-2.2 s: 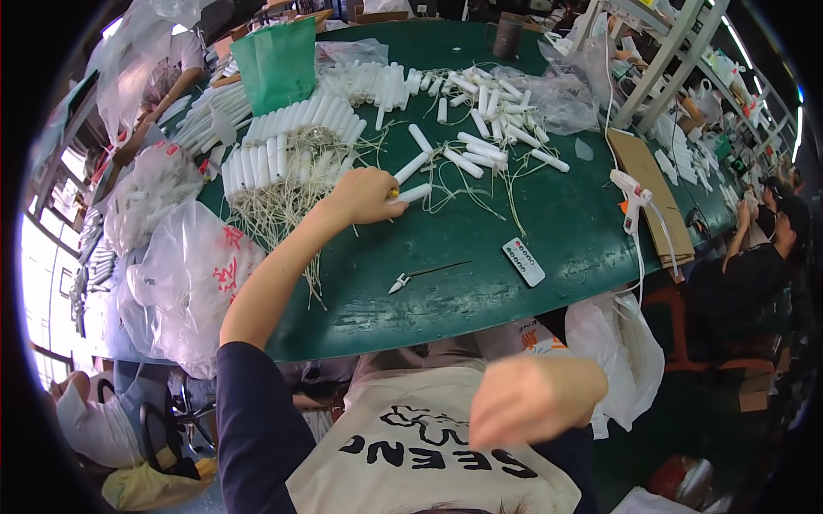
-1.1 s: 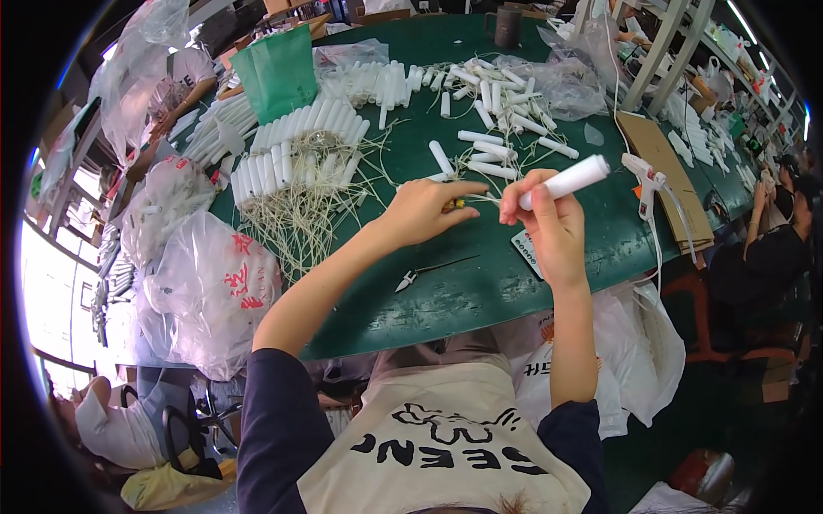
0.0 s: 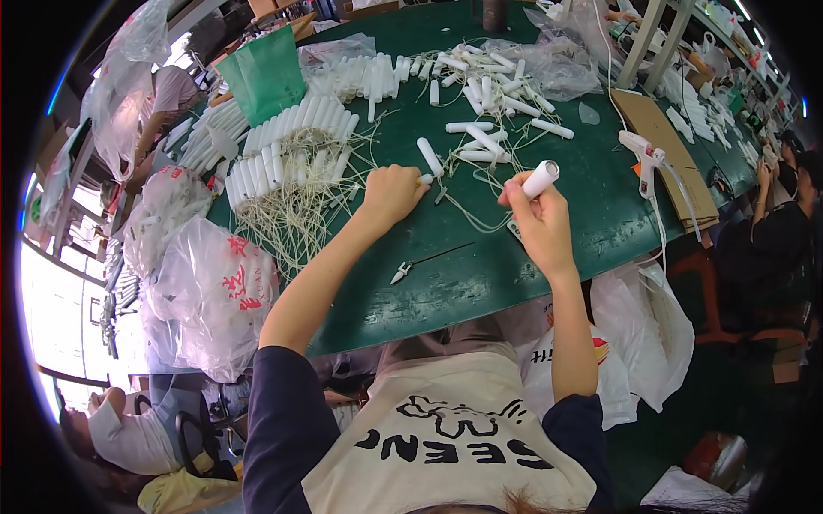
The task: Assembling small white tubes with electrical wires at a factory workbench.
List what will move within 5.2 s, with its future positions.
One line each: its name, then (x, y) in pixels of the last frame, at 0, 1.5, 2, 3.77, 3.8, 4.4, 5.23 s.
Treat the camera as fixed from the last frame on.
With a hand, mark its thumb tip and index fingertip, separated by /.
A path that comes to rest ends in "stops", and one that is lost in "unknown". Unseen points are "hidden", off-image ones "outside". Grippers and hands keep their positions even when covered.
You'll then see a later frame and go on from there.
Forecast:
white candle tube with wires: (539, 180) (406, 287) (659, 309) (458, 285) (461, 286) (516, 252) (487, 281)
white candle tube with wires: (424, 180) (452, 198) stops
flame-shaped LED bulb with test leads: (409, 266) (409, 266) (409, 266) hidden hidden hidden (422, 300)
yellow batteries: hidden (389, 241) (421, 241) hidden hidden hidden hidden
left hand: (426, 186)/(417, 174) (432, 228)/(437, 259) (412, 227)/(430, 211) (433, 238)/(456, 198) (441, 246)/(463, 205) (447, 255)/(443, 250) (474, 271)/(492, 275)
right hand: (507, 187)/(504, 192) (417, 288)/(405, 284) (643, 352)/(644, 266) (453, 296)/(458, 271) (454, 296)/(458, 272) (510, 267)/(513, 252) (486, 295)/(490, 272)

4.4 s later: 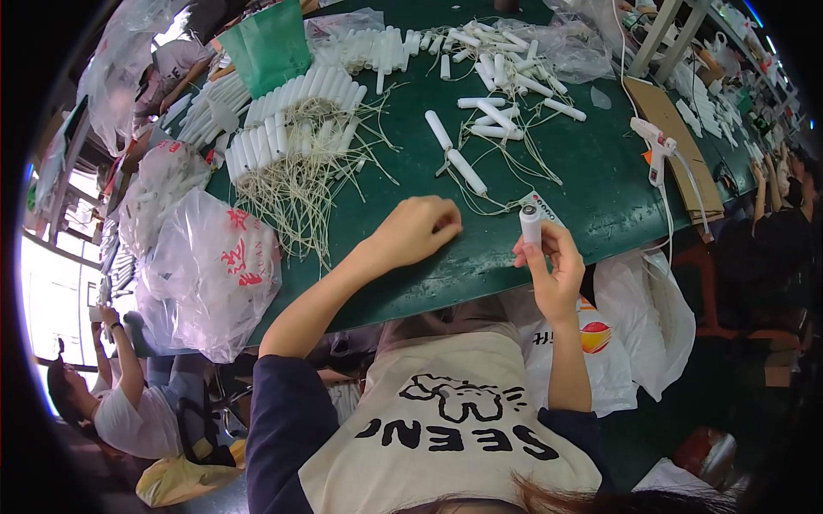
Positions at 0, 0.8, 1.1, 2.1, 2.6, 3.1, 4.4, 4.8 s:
white candle tube with wires: (531, 229) (502, 257) (501, 257) (496, 277) (492, 275) (491, 281) (495, 271) (527, 256)
small remote control: (544, 213) (544, 213) (544, 213) (546, 220) (567, 251) (563, 251) (560, 218) (560, 218)
flame-shaped LED bulb with test leads: hidden (438, 274) (439, 273) (433, 290) (426, 286) (424, 293) (431, 288) (455, 231)
left hand: (458, 230)/(453, 225) (490, 246)/(507, 252) (489, 250)/(506, 256) (485, 270)/(496, 277) (481, 267)/(492, 273) (483, 274)/(493, 281) (486, 263)/(496, 270) (460, 233)/(462, 233)
right hand: (525, 244)/(528, 228) (499, 271)/(504, 248) (498, 275)/(502, 251) (538, 226)/(554, 214) (571, 230)/(566, 247) (562, 236)/(562, 255) (524, 244)/(531, 221) (517, 271)/(520, 250)

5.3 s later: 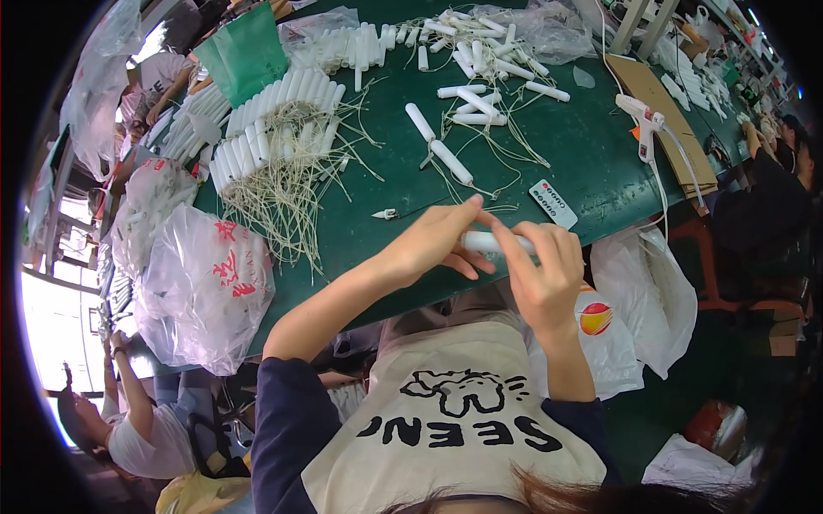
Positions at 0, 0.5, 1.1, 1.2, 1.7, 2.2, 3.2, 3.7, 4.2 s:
white candle tube with wires: (496, 243) (489, 240) (396, 202) (330, 155) (256, 88) (259, 98) hidden hidden hidden
white candle tube with wires: (450, 162) (450, 162) (450, 162) (450, 162) (450, 162) (450, 162) (451, 159) (486, 127) (579, 82)
yellow batteries: hidden hidden (363, 193) (299, 147) hidden hidden (269, 71) (404, 138) (404, 146)
left hand: (478, 199)/(492, 228) (473, 198)/(479, 239) (396, 202)/(398, 200) (334, 145)/(334, 162) (271, 86)/(249, 101) (264, 92)/(248, 105) (277, 75)/(270, 70) (402, 144)/(419, 124) (404, 150)/(423, 125)
right hand: (517, 252)/(504, 228) (512, 245)/(496, 223) (462, 268)/(494, 204) (479, 251)/(502, 202) (494, 242)/(493, 220) (499, 244)/(500, 229) (474, 185)/(477, 176) (497, 142)/(501, 137) (568, 113)/(563, 99)

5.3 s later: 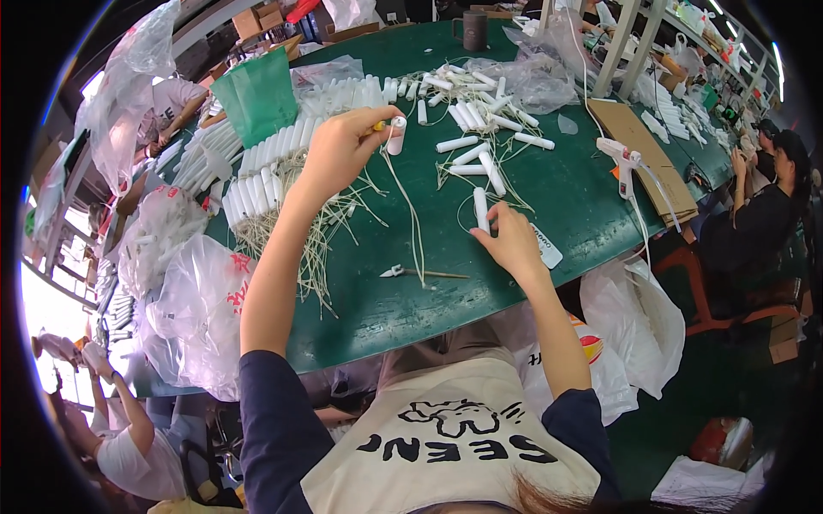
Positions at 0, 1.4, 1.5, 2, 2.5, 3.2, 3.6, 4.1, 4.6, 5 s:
white candle tube with wires: (396, 135) (443, 142) (480, 171) (561, 250) (497, 279) (486, 278) (487, 282) (508, 271) (500, 280) (501, 281)
flame-shaped LED bulb with test leads: (401, 271) (401, 271) (401, 271) hidden hidden hidden hidden (447, 275) (427, 285) (438, 299)
yellow batteries: (379, 126) hidden hidden (467, 257) hidden hidden hidden hidden hidden hidden
left hand: (383, 133)/(395, 117) (435, 166)/(451, 143) (458, 208)/(487, 188) (479, 249)/(505, 208) (471, 245)/(479, 169) (476, 236)/(499, 191) (473, 240)/(510, 202) (443, 275)/(442, 264) (467, 249)/(467, 249) (488, 267)/(489, 261)
right hand: (481, 227)/(496, 215) (505, 216)/(463, 216) (528, 200)/(465, 214) (577, 244)/(538, 246) (491, 297)/(487, 277) (476, 290)/(482, 270) (473, 291)/(481, 270) (500, 280)/(505, 264) (492, 292)/(499, 276) (490, 297)/(499, 280)

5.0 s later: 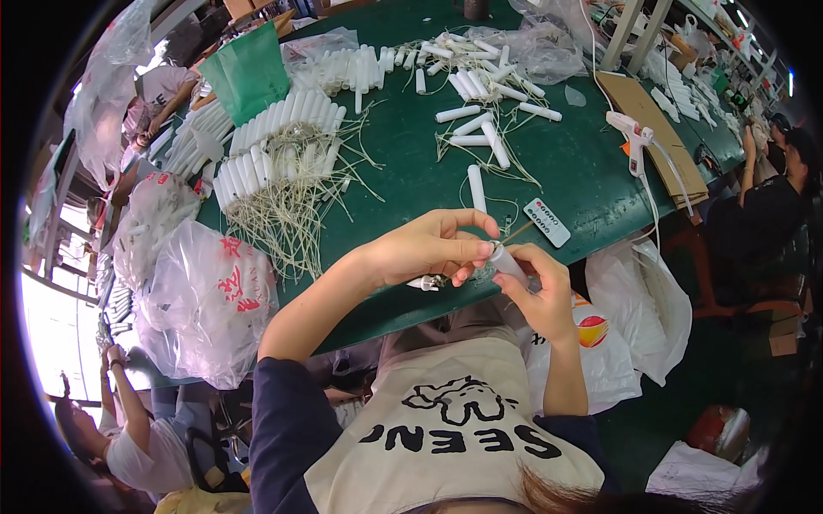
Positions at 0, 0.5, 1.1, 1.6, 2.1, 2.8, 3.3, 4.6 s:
white candle tube with wires: (505, 262) (495, 281) (489, 299) (492, 303) (491, 303) (487, 300) (478, 280) (501, 252)
small remote control: (547, 222) (547, 222) (544, 216) (562, 252) (557, 274) (550, 203) (556, 217) (556, 217)
flame-shaped LED bulb with test leads: (437, 280) (433, 307) (423, 316) (421, 319) (422, 318) (420, 317) (410, 308) (400, 241)
left hand: (492, 247)/(493, 240) (484, 273)/(497, 283) (482, 296)/(492, 303) (482, 300)/(493, 309) (484, 303)/(494, 309) (479, 299)/(487, 307) (466, 275)/(478, 283) (486, 216)/(498, 244)
right hand: (494, 279)/(504, 260) (509, 267)/(510, 255) (528, 220)/(552, 205) (558, 234)/(552, 234) (554, 254)/(550, 273) (551, 195)/(561, 199) (491, 283)/(487, 256) (519, 254)/(504, 235)

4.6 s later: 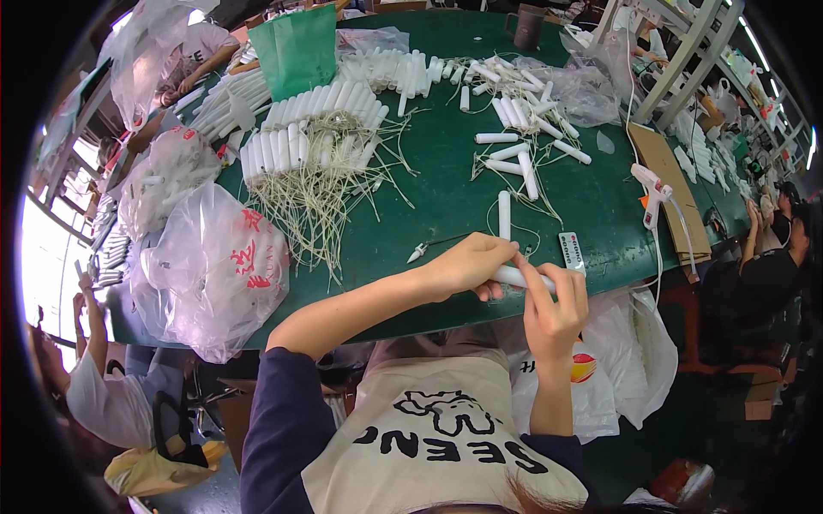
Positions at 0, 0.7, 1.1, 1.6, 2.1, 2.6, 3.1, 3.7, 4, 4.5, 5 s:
white candle tube with wires: (522, 279) (513, 278) (498, 274) (275, 91) (286, 92) (287, 109) hidden hidden hidden hidden hidden
white candle tube with wires: (496, 137) (496, 137) (496, 137) (496, 137) (496, 137) (496, 137) (496, 137) (471, 142) (461, 129) (441, 61) (547, 282)
yellow batteries: hidden hidden (467, 259) hidden hidden hidden hidden hidden (426, 115) (379, 56) (474, 243)
left hand: (515, 243)/(519, 271) (499, 240)/(493, 276) (492, 277)/(498, 265) (296, 84)/(274, 109) (298, 90)/(275, 101) (293, 100)/(278, 101) (442, 114)/(434, 105) (453, 155)/(441, 144) (443, 123)/(431, 121) (410, 60)/(403, 69) (507, 266)/(511, 237)
right hand: (538, 284)/(530, 264) (534, 282)/(526, 263) (481, 301)/(516, 270) (489, 291)/(497, 282) (488, 297)/(489, 295) (488, 295)/(488, 297) (487, 297)/(490, 300) (484, 297)/(488, 299) (482, 296)/(489, 301) (484, 296)/(489, 299) (623, 315)/(593, 264)

